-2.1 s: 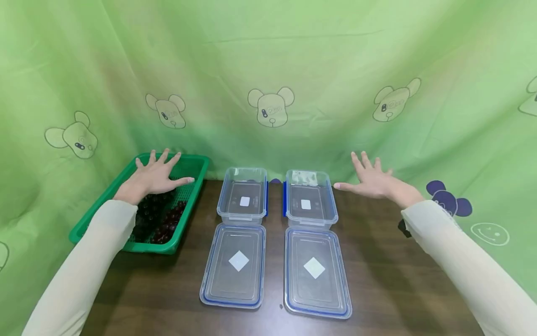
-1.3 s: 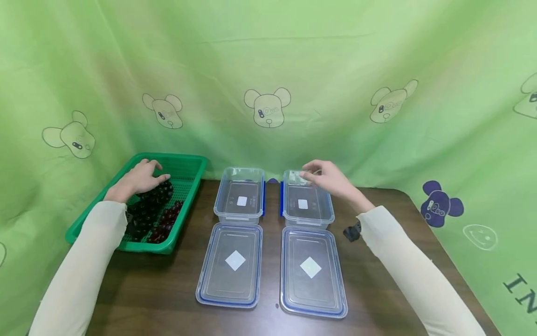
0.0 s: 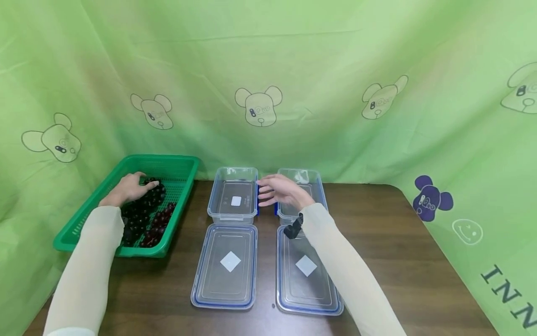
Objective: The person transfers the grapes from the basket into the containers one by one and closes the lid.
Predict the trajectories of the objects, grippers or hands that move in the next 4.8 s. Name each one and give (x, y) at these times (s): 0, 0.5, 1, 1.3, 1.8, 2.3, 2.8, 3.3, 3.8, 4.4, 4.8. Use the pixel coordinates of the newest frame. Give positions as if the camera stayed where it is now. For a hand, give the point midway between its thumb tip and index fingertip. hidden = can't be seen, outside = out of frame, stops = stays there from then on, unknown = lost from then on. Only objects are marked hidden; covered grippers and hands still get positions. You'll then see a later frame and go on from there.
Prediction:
bunch of black grapes: (151, 195) (151, 195) (151, 195) (151, 195) (151, 195) (153, 193) (154, 193) (153, 193) (155, 192) (158, 192) (161, 188)
left hand: (164, 178) (164, 180) (167, 180) (168, 180) (171, 183) (172, 187) (171, 188) (166, 191) (169, 192) (177, 190) (181, 188)

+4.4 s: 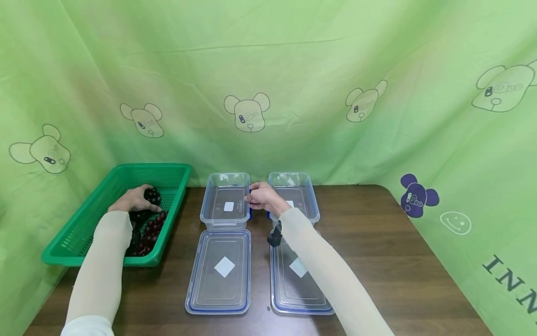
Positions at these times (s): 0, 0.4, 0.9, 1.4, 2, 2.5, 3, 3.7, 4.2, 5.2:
bunch of black grapes: (150, 200) (153, 195) (146, 187) (143, 181) (153, 174) (163, 168) (184, 167) (207, 171) (223, 178) (227, 190)
left hand: (170, 196) (173, 195) (166, 184) (160, 176) (169, 167) (177, 162) (198, 159) (221, 163) (237, 171) (243, 184)

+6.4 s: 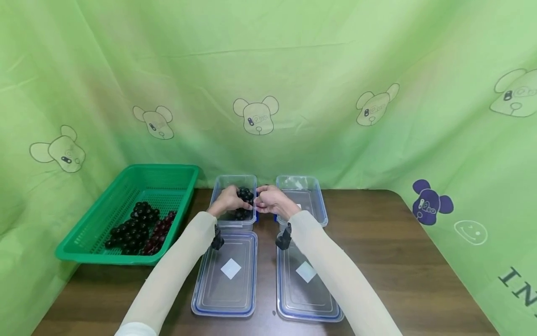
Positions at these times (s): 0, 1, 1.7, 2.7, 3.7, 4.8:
bunch of black grapes: (145, 215) (145, 215) (145, 215) (147, 212) (146, 206) (157, 181)
left hand: (260, 203) (224, 175) (177, 195) (166, 210) (165, 206) (179, 181)

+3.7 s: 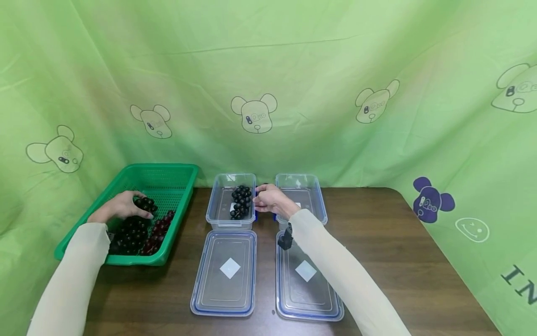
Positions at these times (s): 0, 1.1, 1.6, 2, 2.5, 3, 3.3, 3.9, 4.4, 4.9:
bunch of black grapes: (144, 205) (154, 181) (167, 175) (182, 175) (198, 176) (209, 172) (215, 171) (227, 183) (230, 195) (231, 198)
left hand: (163, 206) (178, 180) (190, 174) (204, 174) (220, 175) (230, 173) (236, 173) (247, 184) (249, 196) (248, 198)

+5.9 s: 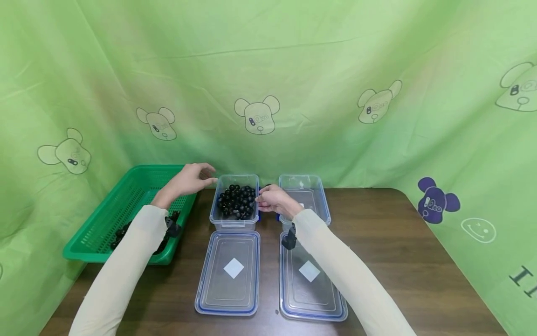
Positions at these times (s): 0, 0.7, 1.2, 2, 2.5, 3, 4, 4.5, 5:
bunch of large black grapes: (122, 236) (122, 236) (122, 236) (122, 236) (137, 227) (140, 228) (134, 229) stops
left hand: (230, 176) (188, 191) (173, 209) (156, 222) (160, 231) (160, 235) (158, 237) (156, 235) (156, 232)
right hand: (271, 198) (292, 186) (323, 183) (340, 190) (341, 191) (338, 191) stops

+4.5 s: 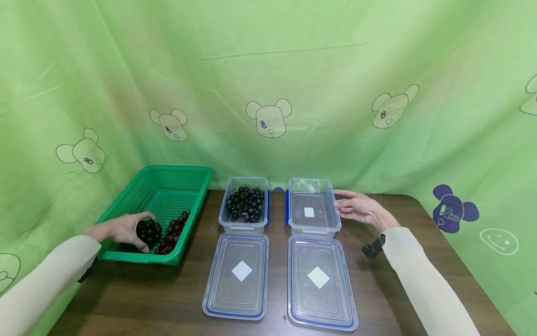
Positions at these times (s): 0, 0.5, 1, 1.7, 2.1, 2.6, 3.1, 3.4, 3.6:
bunch of large black grapes: (148, 232) (148, 231) (148, 221) (157, 198) (168, 187) (188, 178) (210, 173) (228, 166) (242, 164)
left hand: (166, 235) (166, 231) (170, 217) (176, 192) (185, 182) (207, 173) (231, 167) (249, 161) (262, 159)

